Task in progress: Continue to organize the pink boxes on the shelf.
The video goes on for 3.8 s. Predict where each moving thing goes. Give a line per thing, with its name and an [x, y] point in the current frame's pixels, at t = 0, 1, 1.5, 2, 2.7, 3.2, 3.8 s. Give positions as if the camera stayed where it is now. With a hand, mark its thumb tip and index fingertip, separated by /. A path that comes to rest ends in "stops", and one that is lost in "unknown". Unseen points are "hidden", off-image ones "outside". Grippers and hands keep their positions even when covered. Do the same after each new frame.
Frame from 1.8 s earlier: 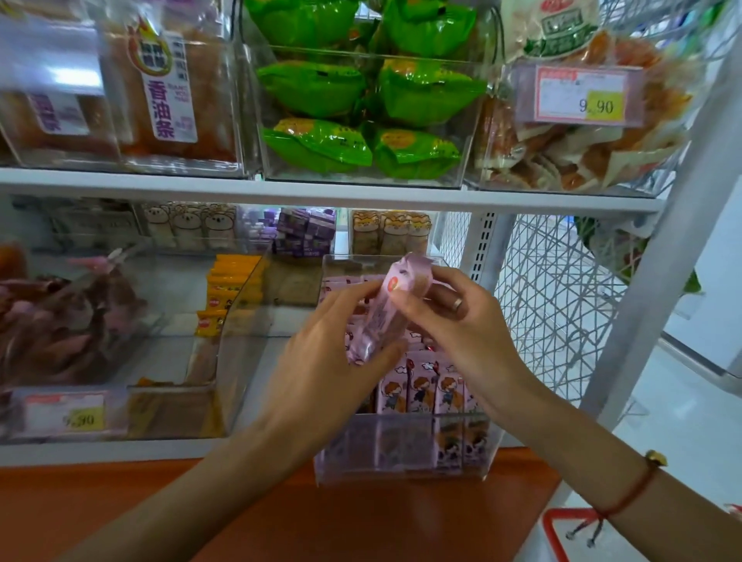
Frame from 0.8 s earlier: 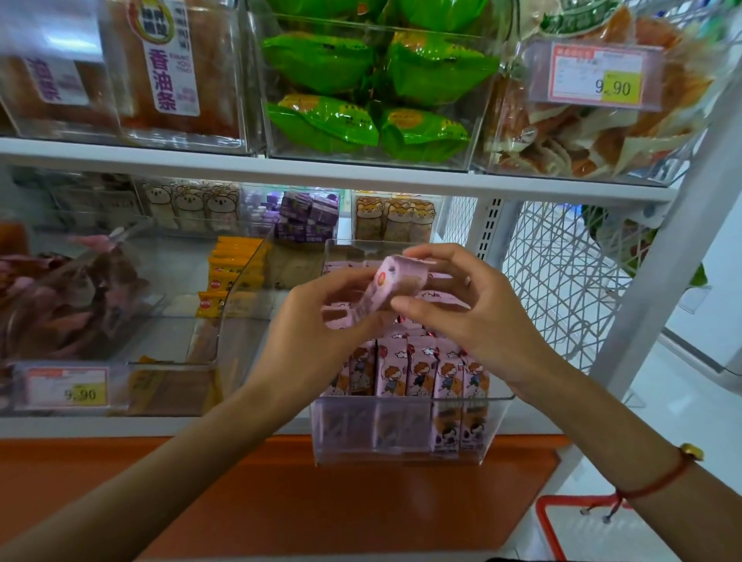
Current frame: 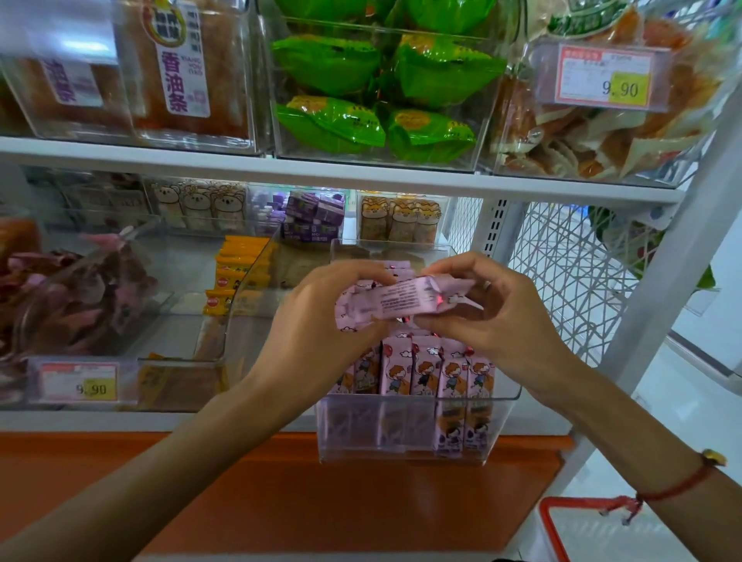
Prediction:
pink cartoon snack pack: [406, 299] [412, 234] [429, 250] hidden hidden hidden hidden
pink cartoon snack pack: hidden hidden hidden hidden [394, 242] [420, 295] [421, 310]
left hand: [400, 319]/[401, 271] [417, 234]/[404, 212] [438, 256]/[437, 228] [429, 276]/[418, 271] [381, 202]/[381, 204] [430, 337]/[420, 283] [418, 305]/[429, 299]
right hand: [419, 329]/[421, 275] [447, 376]/[428, 358] [449, 375]/[436, 363] [451, 363]/[439, 343] [432, 309]/[426, 275] [406, 291]/[412, 287] [432, 287]/[429, 279]

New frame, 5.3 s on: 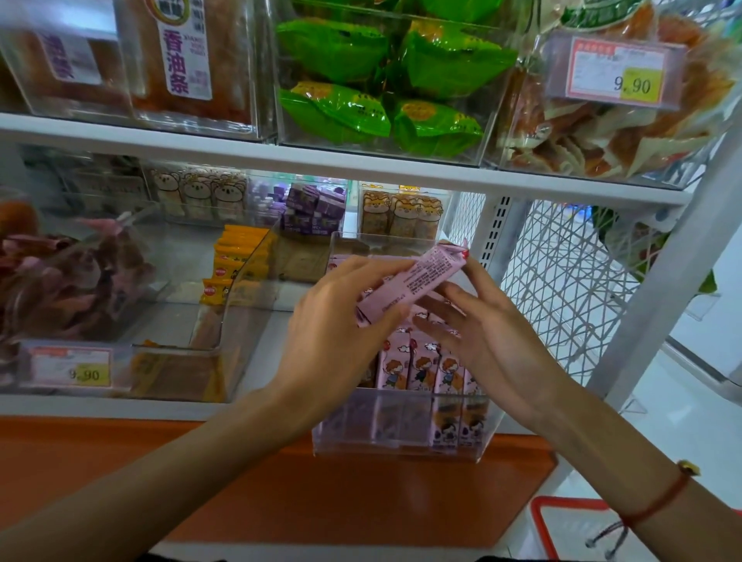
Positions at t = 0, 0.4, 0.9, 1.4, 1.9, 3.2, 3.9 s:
pink cartoon snack pack: [410, 284] [414, 287] [411, 279] [390, 231] [419, 253] hidden hidden
pink cartoon snack pack: hidden hidden hidden hidden hidden [392, 254] [415, 280]
left hand: [410, 299]/[416, 244] [420, 314]/[416, 249] [400, 277]/[392, 253] [391, 224]/[370, 209] [432, 261]/[426, 240] [375, 206]/[373, 208] [411, 303]/[409, 262]
right hand: [439, 283]/[431, 244] [415, 313]/[431, 260] [434, 306]/[434, 267] [426, 282]/[424, 277] [439, 295]/[426, 291] [432, 295]/[439, 249] [429, 280]/[413, 275]

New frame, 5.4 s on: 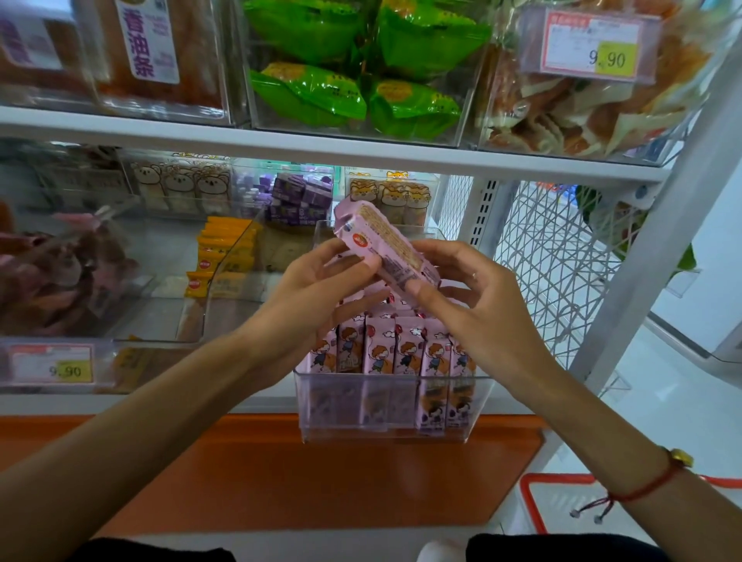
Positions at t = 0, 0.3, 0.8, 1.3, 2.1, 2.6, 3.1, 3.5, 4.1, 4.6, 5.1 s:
pink cartoon snack pack: [386, 248] [391, 275] [352, 229] [398, 234] hidden hidden hidden hidden hidden hidden hidden
pink cartoon snack pack: hidden hidden hidden hidden hidden [380, 231] [390, 275] [389, 277] [403, 281] [392, 269] [402, 276]
left hand: [376, 261]/[383, 241] [378, 251]/[365, 237] [349, 219]/[342, 211] [409, 240]/[411, 220] [422, 268]/[415, 268] [352, 196]/[356, 200] [372, 255]/[366, 220] [400, 273]/[391, 253] [409, 289]/[411, 270] [379, 286]/[385, 249] [404, 315]/[384, 273]
right hand: [399, 284]/[407, 242] [396, 297]/[405, 262] [436, 261]/[418, 245] [425, 280]/[405, 274] [418, 325]/[403, 318] [414, 316]/[401, 299] [384, 258]/[383, 247] [402, 258]/[381, 267] [401, 266]/[413, 255] [406, 303]/[413, 252] [399, 304]/[421, 247]

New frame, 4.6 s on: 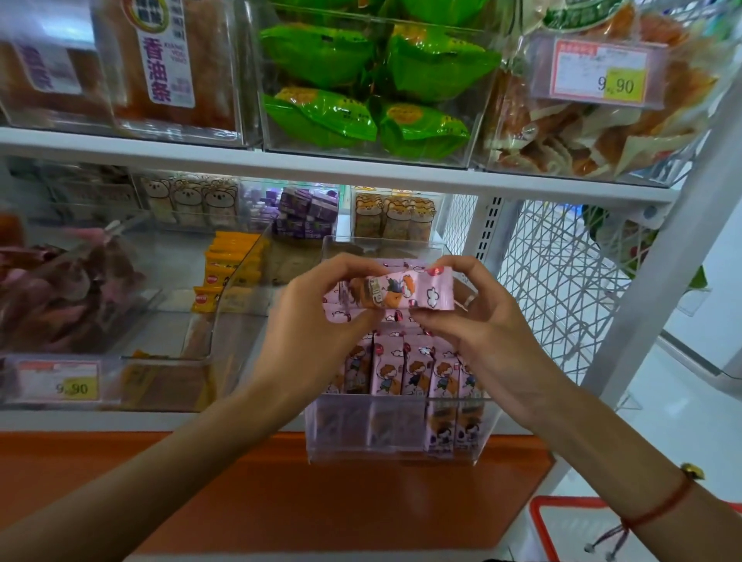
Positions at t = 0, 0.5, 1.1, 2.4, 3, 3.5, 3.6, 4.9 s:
pink cartoon snack pack: [402, 290] [412, 297] [378, 290] hidden hidden hidden hidden hidden
pink cartoon snack pack: hidden hidden hidden hidden [416, 262] [384, 273] [393, 287] [431, 310]
left hand: [388, 307]/[395, 270] [414, 336]/[393, 293] [375, 280]/[362, 243] [434, 280]/[413, 295] [411, 221]/[413, 228] [363, 236]/[366, 232] [354, 245]/[364, 229] [430, 302]/[447, 316]
right hand: [417, 326]/[424, 273] [411, 327]/[432, 268] [401, 331]/[400, 293] [436, 365]/[422, 343] [438, 364]/[420, 336] [373, 284]/[374, 252] [383, 282]/[382, 267] [428, 275]/[426, 282]

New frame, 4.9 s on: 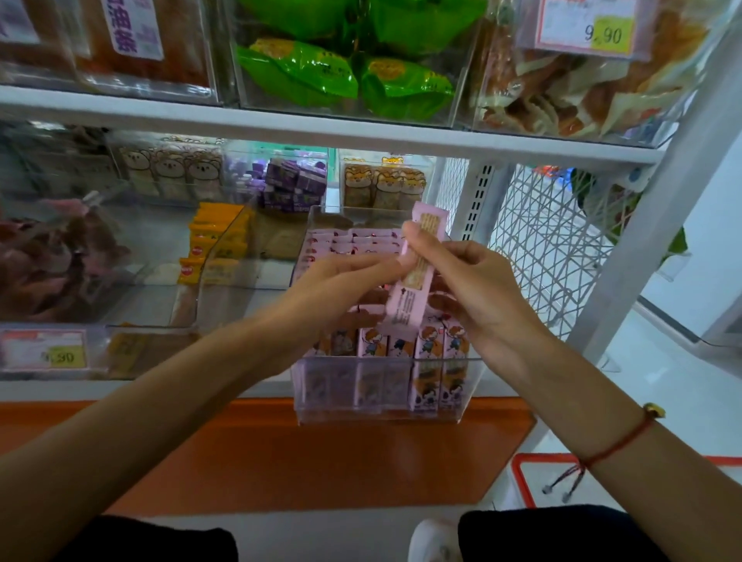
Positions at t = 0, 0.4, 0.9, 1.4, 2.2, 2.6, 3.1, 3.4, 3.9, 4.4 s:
pink cartoon snack pack: [414, 272] [397, 236] [392, 250] [379, 227] [410, 243] hidden hidden hidden hidden hidden
left hand: [412, 264]/[430, 278] [395, 263]/[388, 211] [378, 225]/[381, 202] [366, 216]/[369, 225] [419, 250]/[417, 220] [425, 245]/[422, 241] [426, 278]/[416, 278] [384, 194]/[387, 197] [371, 209]/[364, 180] [399, 260]/[396, 228]
right hand: [409, 235]/[410, 246] [392, 274]/[414, 203] [424, 259]/[405, 246] [408, 249]/[417, 219] [412, 290]/[402, 273] [431, 335]/[419, 318] [432, 335]/[416, 315] [433, 312]/[414, 299] [380, 226]/[383, 213] [395, 249]/[381, 235]

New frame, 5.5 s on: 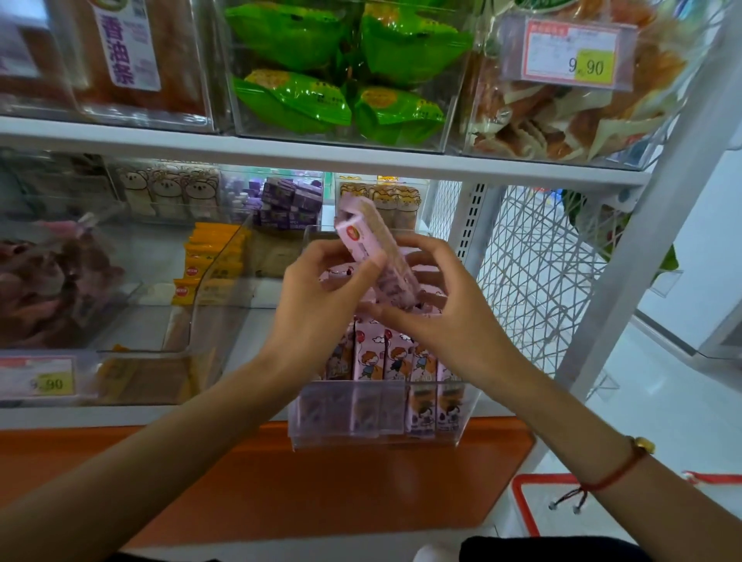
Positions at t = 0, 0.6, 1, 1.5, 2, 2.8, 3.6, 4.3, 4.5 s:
pink cartoon snack pack: [378, 253] [400, 271] [386, 261] [401, 269] hidden hidden hidden hidden hidden
pink cartoon snack pack: hidden hidden hidden hidden hidden [415, 255] [394, 269] [392, 266] [392, 275]
left hand: [379, 256]/[372, 238] [375, 240]/[365, 247] [375, 258]/[371, 240] [400, 263]/[402, 226] [425, 306]/[418, 285] [404, 198]/[404, 204] [389, 274]/[401, 263] [390, 298]/[398, 258] [395, 297]/[389, 252]
right hand: [370, 300]/[393, 234] [425, 261]/[412, 270] [427, 267]/[424, 248] [453, 310]/[442, 270] [468, 302]/[461, 281] [441, 260]/[448, 225] [401, 259]/[397, 250] [404, 267]/[406, 241] [410, 286]/[414, 240]

